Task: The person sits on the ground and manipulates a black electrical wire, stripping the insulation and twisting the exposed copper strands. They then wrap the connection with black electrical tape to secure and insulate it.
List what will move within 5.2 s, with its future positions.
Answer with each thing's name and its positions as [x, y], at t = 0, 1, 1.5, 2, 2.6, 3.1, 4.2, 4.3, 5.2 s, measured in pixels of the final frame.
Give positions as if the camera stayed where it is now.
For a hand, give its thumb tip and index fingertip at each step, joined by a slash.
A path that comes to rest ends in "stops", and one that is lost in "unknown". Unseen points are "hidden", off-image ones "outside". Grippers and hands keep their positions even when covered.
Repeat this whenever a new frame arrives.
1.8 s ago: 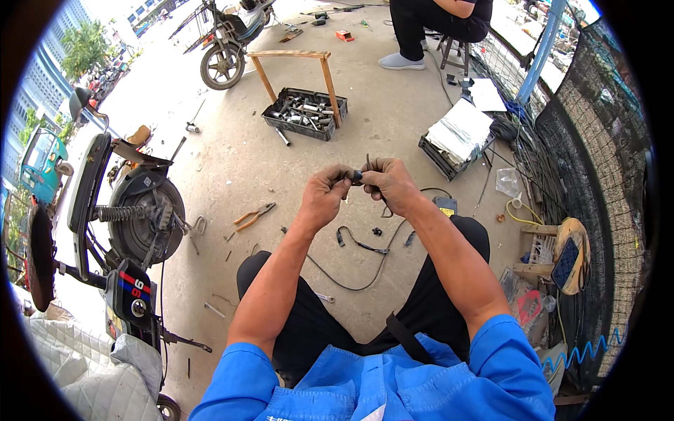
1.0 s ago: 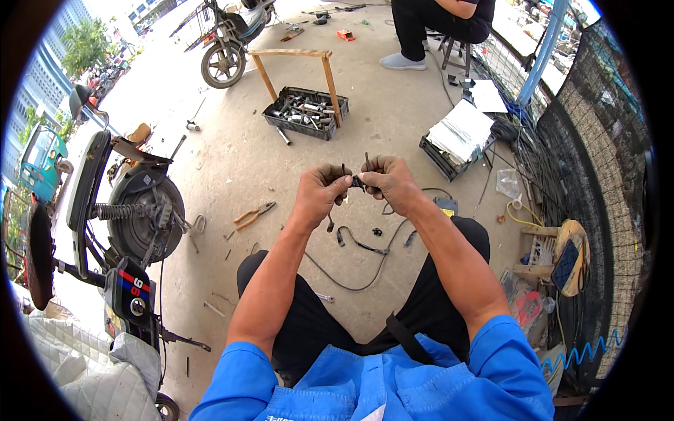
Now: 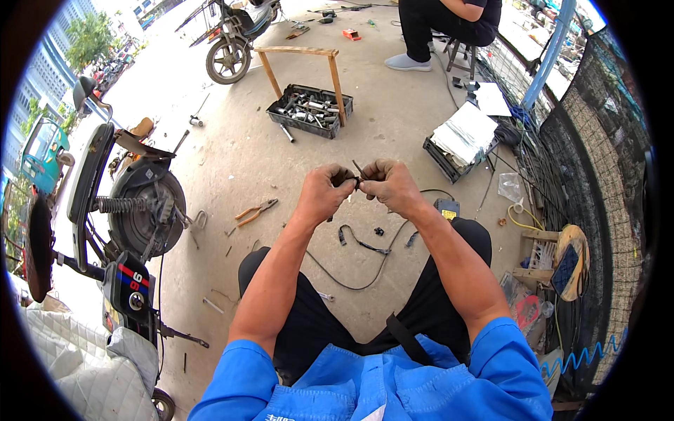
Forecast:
right hand: [362, 186]/[363, 181] [356, 189]/[355, 181] [362, 166]/[359, 177] [359, 179]/[363, 163] [366, 171]/[364, 163] [368, 169]/[369, 161] [372, 162]/[372, 157] [370, 165]/[366, 165] [364, 166]/[358, 168]

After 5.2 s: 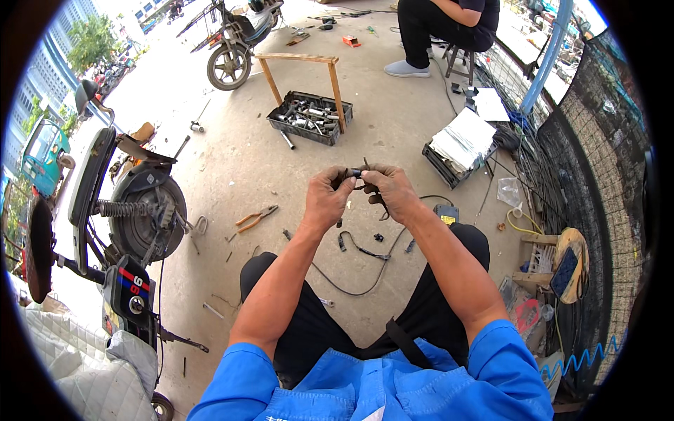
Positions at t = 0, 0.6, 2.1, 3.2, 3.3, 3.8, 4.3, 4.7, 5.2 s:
right hand: [364, 173]/[357, 175] [365, 177]/[361, 174] [362, 190]/[356, 181] [360, 193]/[363, 174] [360, 194]/[362, 175] [361, 185]/[362, 181] stops

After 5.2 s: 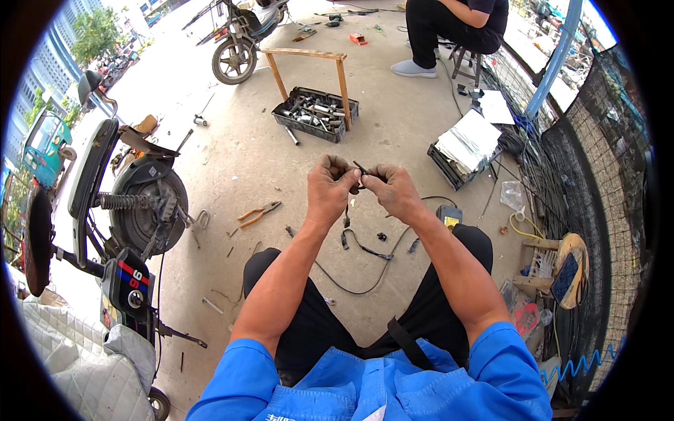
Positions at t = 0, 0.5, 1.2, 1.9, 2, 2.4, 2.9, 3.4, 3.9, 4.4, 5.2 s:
black electrical cable with connector: [360, 179] [357, 178] [363, 186] [360, 181] [360, 182] [362, 183] [362, 184] [363, 184] [370, 185] [370, 192] [378, 184]
left hand: [359, 170]/[348, 167] [344, 166]/[346, 167] [360, 186]/[362, 181] [359, 185]/[355, 176] [360, 184]/[354, 174] [363, 186]/[359, 176] [362, 181]/[357, 171] [358, 182]/[355, 168] [367, 189]/[356, 169] [365, 191]/[356, 173] [374, 196]/[369, 180]
right hand: [366, 181]/[366, 183] [364, 182]/[364, 181] [369, 186]/[365, 180] [368, 185]/[368, 182] [368, 185]/[367, 181] [370, 182]/[367, 180] [370, 181]/[370, 180] [371, 183]/[371, 183] [378, 186]/[377, 186] [377, 190]/[377, 190] [390, 178]/[387, 176]

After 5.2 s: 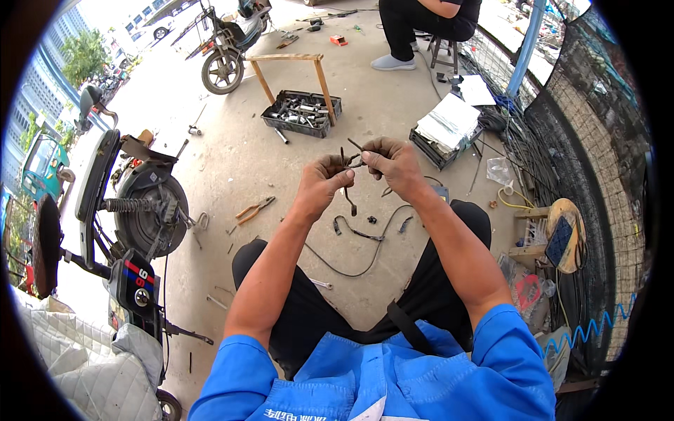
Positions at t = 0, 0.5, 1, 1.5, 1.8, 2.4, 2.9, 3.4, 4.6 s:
left hand: [353, 173]/[348, 161] [347, 167]/[343, 159] [345, 165]/[344, 160] [346, 174]/[349, 168] [347, 181]/[350, 175] [352, 175]/[346, 172] [347, 166]/[345, 162] stops
right hand: [364, 154]/[363, 154] [367, 157]/[362, 147] [361, 162]/[361, 146] [362, 161]/[365, 156] [363, 165]/[364, 172] [364, 158]/[361, 163] [366, 158]/[354, 157] [360, 168]/[352, 161] [357, 159]/[349, 166]

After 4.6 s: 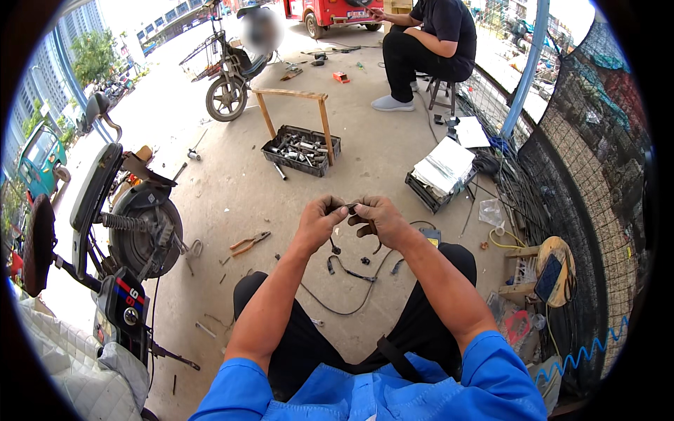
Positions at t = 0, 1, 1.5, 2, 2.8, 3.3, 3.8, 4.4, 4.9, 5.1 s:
left hand: [345, 209]/[345, 210] [346, 207]/[344, 202] [345, 209]/[345, 206] [342, 205]/[347, 205] [340, 204]/[343, 208] [349, 221]/[349, 219] [352, 226]/[350, 219] [335, 212]/[334, 210] [323, 207]/[322, 205] [326, 208]/[325, 206]
right hand: [356, 205]/[348, 210] [357, 202]/[351, 207] [357, 202]/[352, 207] [357, 200]/[353, 202] [355, 209]/[356, 205] [355, 225]/[355, 222] [356, 220]/[356, 220] [355, 198]/[361, 199] [467, 155]/[461, 157] [467, 183]/[464, 187]

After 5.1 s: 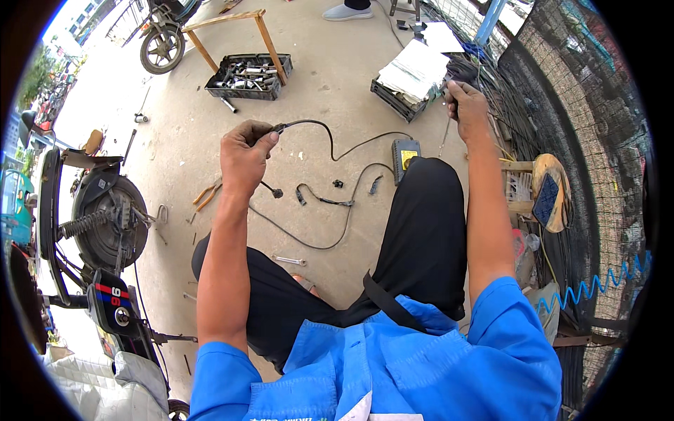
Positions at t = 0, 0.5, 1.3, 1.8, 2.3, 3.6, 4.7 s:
black electrical cable with connector: [298, 122] [301, 122] [301, 119] [302, 120] [306, 115] [318, 120] [286, 104]
left hand: [276, 135]/[275, 133] [284, 133]/[283, 131] [283, 132]/[282, 129] [286, 132]/[284, 129] [289, 126]/[287, 123] [310, 141]/[311, 134] [281, 122]/[287, 121]
right hand: [448, 87]/[444, 92] [413, 173]/[415, 168] [412, 169]/[415, 164] [409, 173]/[413, 168] [404, 138]/[410, 135] [308, 123]/[311, 142] [315, 132]/[307, 119]

